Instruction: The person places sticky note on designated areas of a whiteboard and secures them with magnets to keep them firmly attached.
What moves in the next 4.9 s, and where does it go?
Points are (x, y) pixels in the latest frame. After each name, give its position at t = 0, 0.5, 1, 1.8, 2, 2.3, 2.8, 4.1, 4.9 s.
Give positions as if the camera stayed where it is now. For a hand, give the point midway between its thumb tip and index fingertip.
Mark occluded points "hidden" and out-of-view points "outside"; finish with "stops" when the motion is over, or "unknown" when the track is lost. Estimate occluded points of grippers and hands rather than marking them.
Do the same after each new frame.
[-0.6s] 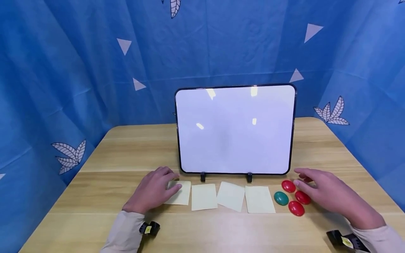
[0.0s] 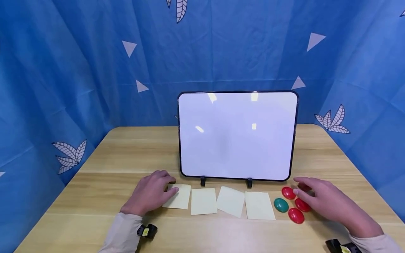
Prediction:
pale yellow sticky note: (178, 197) (178, 197) (178, 197) (179, 195) (180, 193) (180, 190) (185, 182) (198, 164) (200, 157)
left hand: (173, 187) (173, 189) (173, 190) (171, 186) (171, 185) (170, 183) (171, 178) (183, 160) (187, 150)
right hand: (291, 190) (289, 193) (287, 194) (290, 196) (288, 198) (288, 199) (286, 199) (283, 197) (282, 197)

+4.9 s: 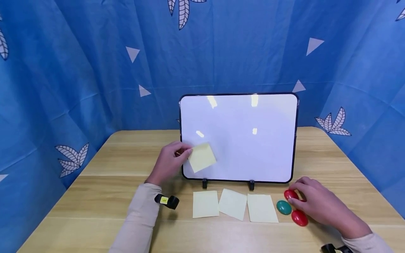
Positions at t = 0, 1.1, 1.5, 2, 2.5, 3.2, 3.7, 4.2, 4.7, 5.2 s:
pale yellow sticky note: (202, 157) (201, 150) (199, 151) (199, 149) (197, 150) (201, 148) stops
red round magnet: (290, 195) (291, 195) (290, 193) (289, 192) (284, 190) (272, 189) (259, 181) (248, 175) (238, 170) (231, 163)
left hand: (189, 151) (187, 145) (187, 144) (187, 143) stops
right hand: (286, 199) (287, 199) (286, 198) (284, 196) (279, 193) (268, 189) (255, 181) (244, 175) (233, 172) (226, 164)

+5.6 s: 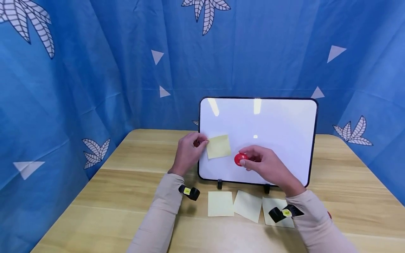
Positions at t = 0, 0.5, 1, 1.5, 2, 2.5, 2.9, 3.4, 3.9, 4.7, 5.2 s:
red round magnet: (241, 160) (237, 153) (233, 150) (228, 145) (227, 141) (224, 138) (223, 137) (221, 137) (218, 137) stops
right hand: (237, 159) (233, 152) (228, 149) (227, 145) (225, 141) (222, 138) (220, 138) (219, 139) (217, 138) stops

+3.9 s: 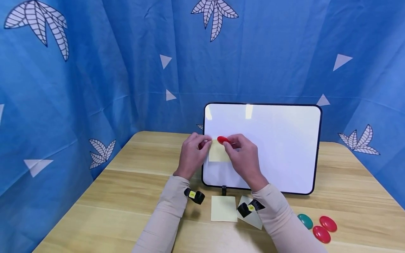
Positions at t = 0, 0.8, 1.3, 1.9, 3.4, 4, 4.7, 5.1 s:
left hand: (209, 141) (209, 141) (209, 141) (210, 142) (207, 140) (207, 145) (220, 175) (221, 186)
right hand: (223, 142) (222, 140) (223, 138) (222, 135) (235, 158) (242, 169) (251, 178) (251, 185)

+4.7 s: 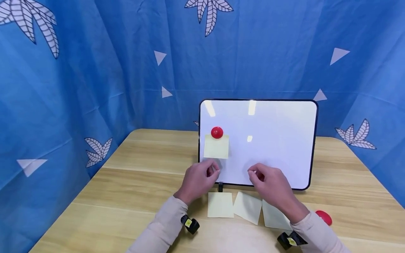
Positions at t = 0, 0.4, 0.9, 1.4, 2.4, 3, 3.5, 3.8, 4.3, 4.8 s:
left hand: (216, 173) (217, 183) (212, 185) (210, 189) (212, 196) (214, 201) (213, 202) (211, 199) (211, 195) (213, 192)
right hand: (247, 175) (246, 182) (253, 185) (260, 188) (275, 194) (289, 206) (295, 212) stops

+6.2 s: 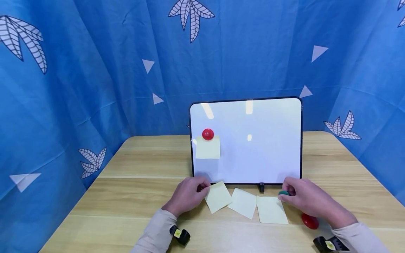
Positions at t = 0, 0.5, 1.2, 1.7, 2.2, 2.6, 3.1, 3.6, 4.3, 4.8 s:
pale yellow sticky note: (218, 197) (219, 195) (224, 189) (229, 182) (233, 177) (236, 172) (240, 167) (243, 164) (239, 150) (236, 143)
left hand: (206, 191) (207, 189) (212, 183) (216, 177) (219, 171) (222, 167) (227, 162) (230, 161) (225, 149) (223, 145)

